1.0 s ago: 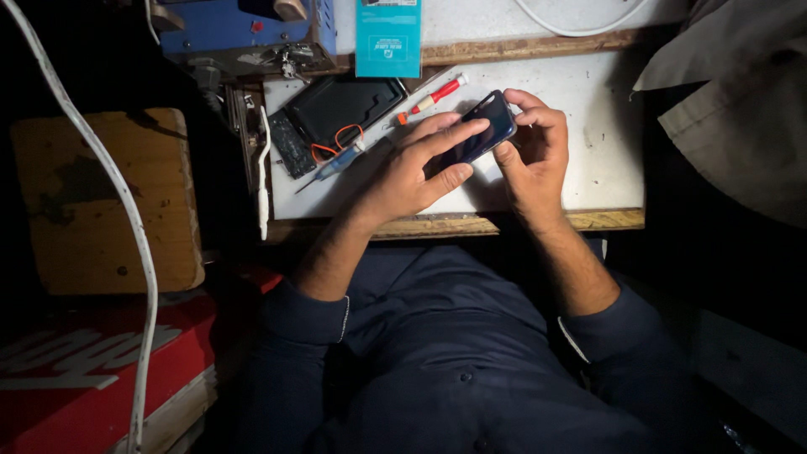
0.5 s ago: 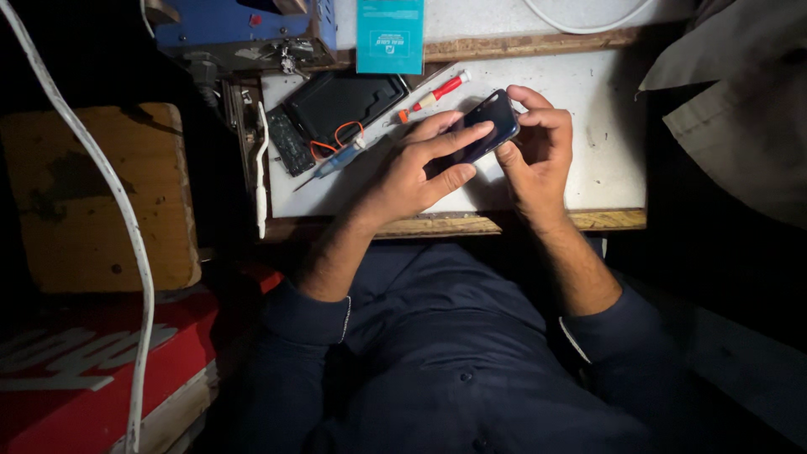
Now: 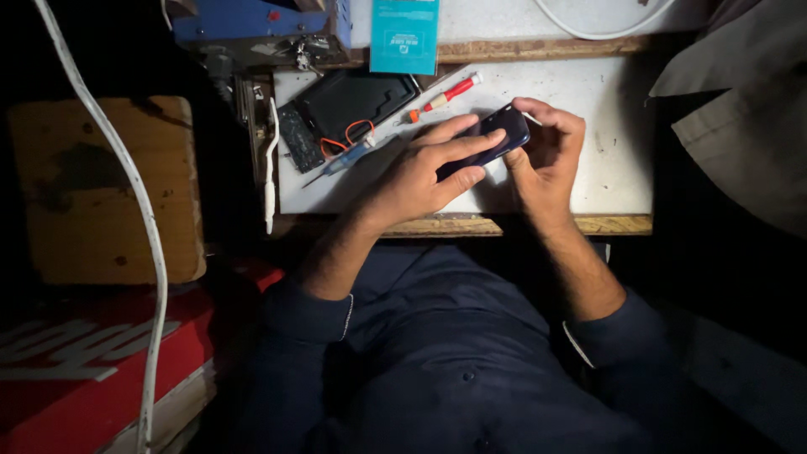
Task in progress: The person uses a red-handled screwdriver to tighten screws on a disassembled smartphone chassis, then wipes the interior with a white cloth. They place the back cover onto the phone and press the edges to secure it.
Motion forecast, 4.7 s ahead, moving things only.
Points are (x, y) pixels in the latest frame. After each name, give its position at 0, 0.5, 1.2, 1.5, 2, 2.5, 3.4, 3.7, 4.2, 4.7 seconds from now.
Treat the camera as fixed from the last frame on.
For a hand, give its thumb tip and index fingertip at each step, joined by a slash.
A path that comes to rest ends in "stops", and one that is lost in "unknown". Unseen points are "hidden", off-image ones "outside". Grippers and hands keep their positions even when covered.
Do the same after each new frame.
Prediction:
dark blue smartphone: (478, 144) (473, 159) (462, 158) (462, 160) (481, 160) (492, 151) (488, 155) (480, 156) (480, 156) (483, 142)
left hand: (480, 175)/(498, 135) (490, 169)/(490, 146) (503, 157)/(514, 136) (515, 169)/(521, 142) (514, 164)/(523, 140) (509, 154)/(515, 130) (480, 158)/(488, 143) (450, 159)/(452, 145) (471, 161)/(469, 150) (477, 150)/(483, 136)
right hand: (504, 149)/(539, 120) (506, 155)/(518, 143) (515, 161)/(521, 138) (522, 163)/(524, 144) (530, 158)/(534, 142) (529, 151)/(532, 136) (520, 168)/(503, 139) (520, 167)/(503, 142) (512, 158)/(514, 129) (527, 146)/(523, 133)

